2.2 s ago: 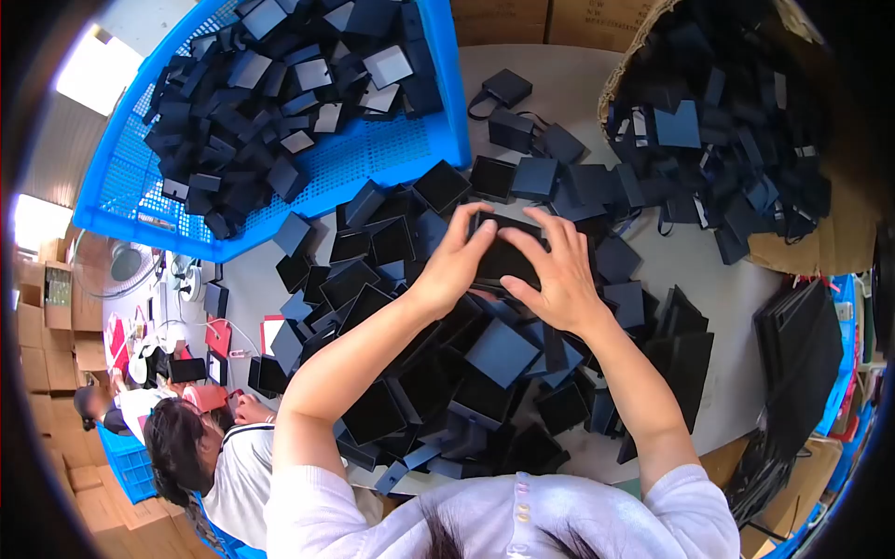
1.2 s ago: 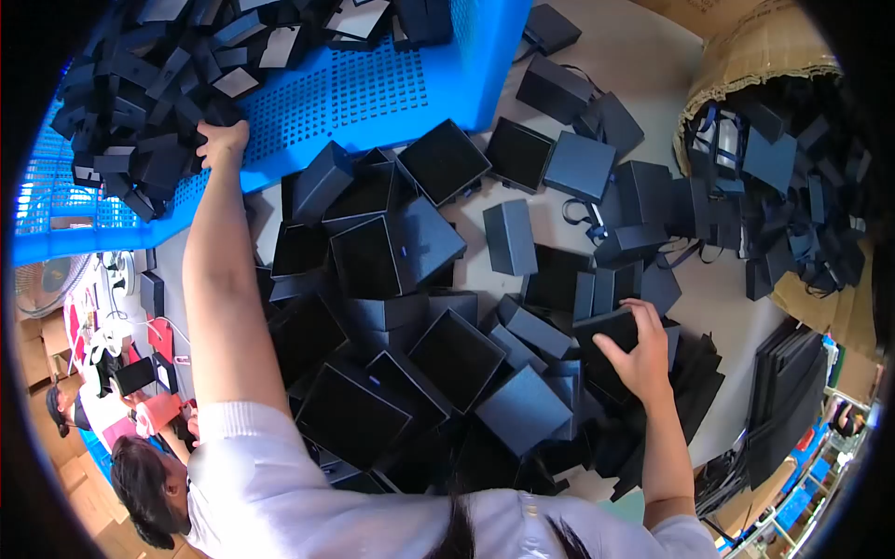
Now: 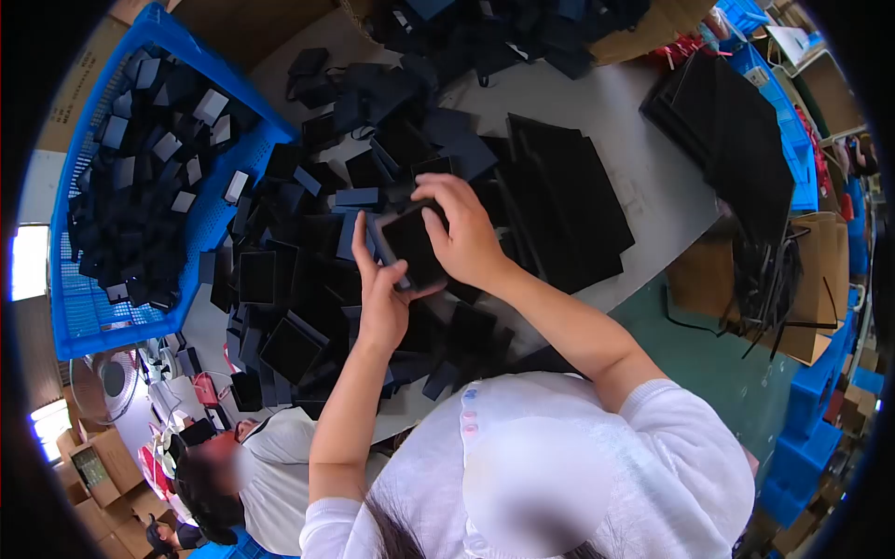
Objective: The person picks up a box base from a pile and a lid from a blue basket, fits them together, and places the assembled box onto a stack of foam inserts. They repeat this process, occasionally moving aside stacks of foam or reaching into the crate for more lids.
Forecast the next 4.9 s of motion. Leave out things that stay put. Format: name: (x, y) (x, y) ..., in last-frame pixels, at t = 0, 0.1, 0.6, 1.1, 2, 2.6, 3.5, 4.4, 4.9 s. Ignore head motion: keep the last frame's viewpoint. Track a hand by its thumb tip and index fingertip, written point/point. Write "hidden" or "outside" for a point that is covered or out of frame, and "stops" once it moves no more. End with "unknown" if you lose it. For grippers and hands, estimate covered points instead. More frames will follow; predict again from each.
dark box tray with white interior: (401, 252) (418, 259) (416, 266) hidden hidden hidden hidden hidden hidden
black square foam insert: (415, 246) (425, 260) (416, 267) hidden hidden hidden hidden hidden hidden
stack of black foam sheets: (562, 203) (562, 203) (562, 203) (565, 207) (565, 212) (560, 206) (581, 208) (571, 206) (571, 206)
black foam offcut strip: hidden hidden hidden (525, 127) (748, 273) hidden hidden hidden hidden
bunch of black foam pads: hidden hidden hidden hidden hidden hidden (445, 195) (605, 182) (597, 156)
left hand: (398, 250)/(378, 216) (412, 249)/(396, 221) (419, 274)/(384, 226) (598, 235)/(605, 194) (589, 231)/(599, 192) (592, 244)/(601, 202) (481, 198)/(464, 186) (600, 237)/(575, 208) (591, 219)/(590, 233)
right hand: (433, 211)/(425, 196) (440, 234)/(429, 213) (510, 189)/(499, 163) (539, 125)/(541, 117) (773, 269)/(766, 264) (616, 174)/(627, 163) (567, 176)/(584, 147) (622, 154)/(614, 155) (611, 140)/(604, 141)

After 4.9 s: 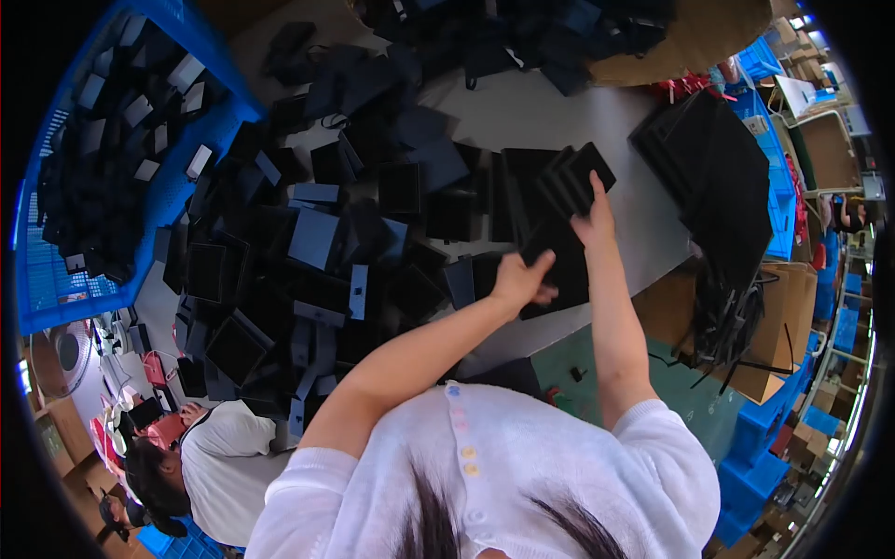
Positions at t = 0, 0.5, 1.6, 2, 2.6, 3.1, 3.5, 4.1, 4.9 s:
bunch of black foam pads: (575, 182) (527, 186) stops
dark blue box tray: hidden hidden (302, 257) (351, 269) hidden hidden hidden hidden hidden
black square foam insert: (589, 170) (556, 189) (306, 258) (352, 270) hidden hidden hidden hidden hidden
dark box tray with white interior: hidden hidden hidden hidden hidden (103, 227) (147, 204) (311, 220) (244, 300)
black square foam insert: hidden hidden hidden hidden (559, 186) (564, 186) (569, 186) (322, 223) (240, 301)
left hand: (558, 252)/(554, 264) (201, 137)/(199, 135) (273, 241)/(274, 212) (358, 286)/(314, 234) (124, 229)/(112, 246) (106, 230)/(106, 237) (135, 222)/(121, 220) (246, 244)/(244, 213) (232, 318)/(191, 268)
right hand: (594, 170)/(586, 168) (557, 204)/(570, 173) (308, 292)/(274, 249) (389, 273)/(371, 220) (543, 209)/(566, 182) (528, 205)/(553, 167) (557, 202)/(564, 165) (263, 278)/(250, 227) (542, 206)/(577, 179)

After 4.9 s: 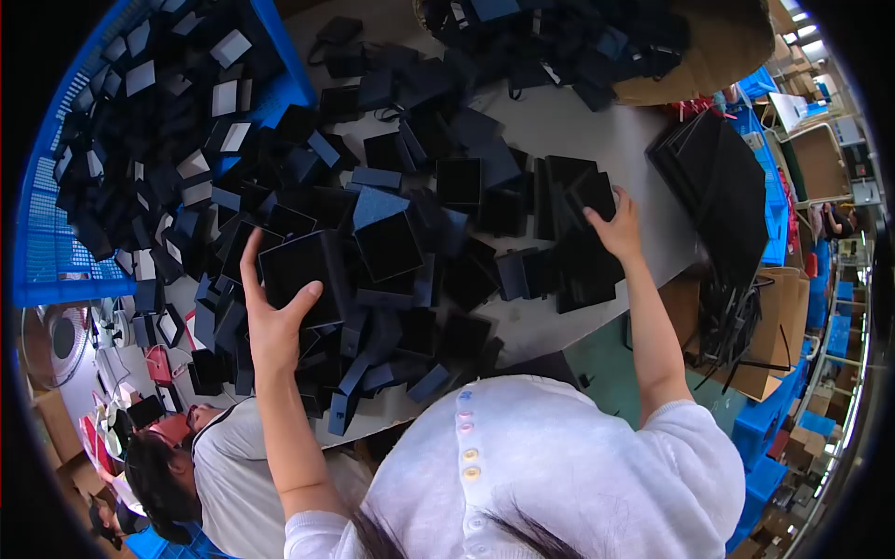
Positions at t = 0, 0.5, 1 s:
dark box tray with white interior: (301, 279) (292, 336) (292, 336)
black square foam insert: (295, 281) (293, 338) (293, 338)
dark box tray with white interior: (169, 327) (172, 325) (171, 306)
black square foam insert: (597, 197) (576, 193) (528, 135)
left hand: (323, 283)/(267, 226) (158, 324)/(152, 324) (170, 317)/(169, 323)
right hand: (593, 210)/(621, 188) (588, 209)/(603, 172) (513, 160)/(538, 110)

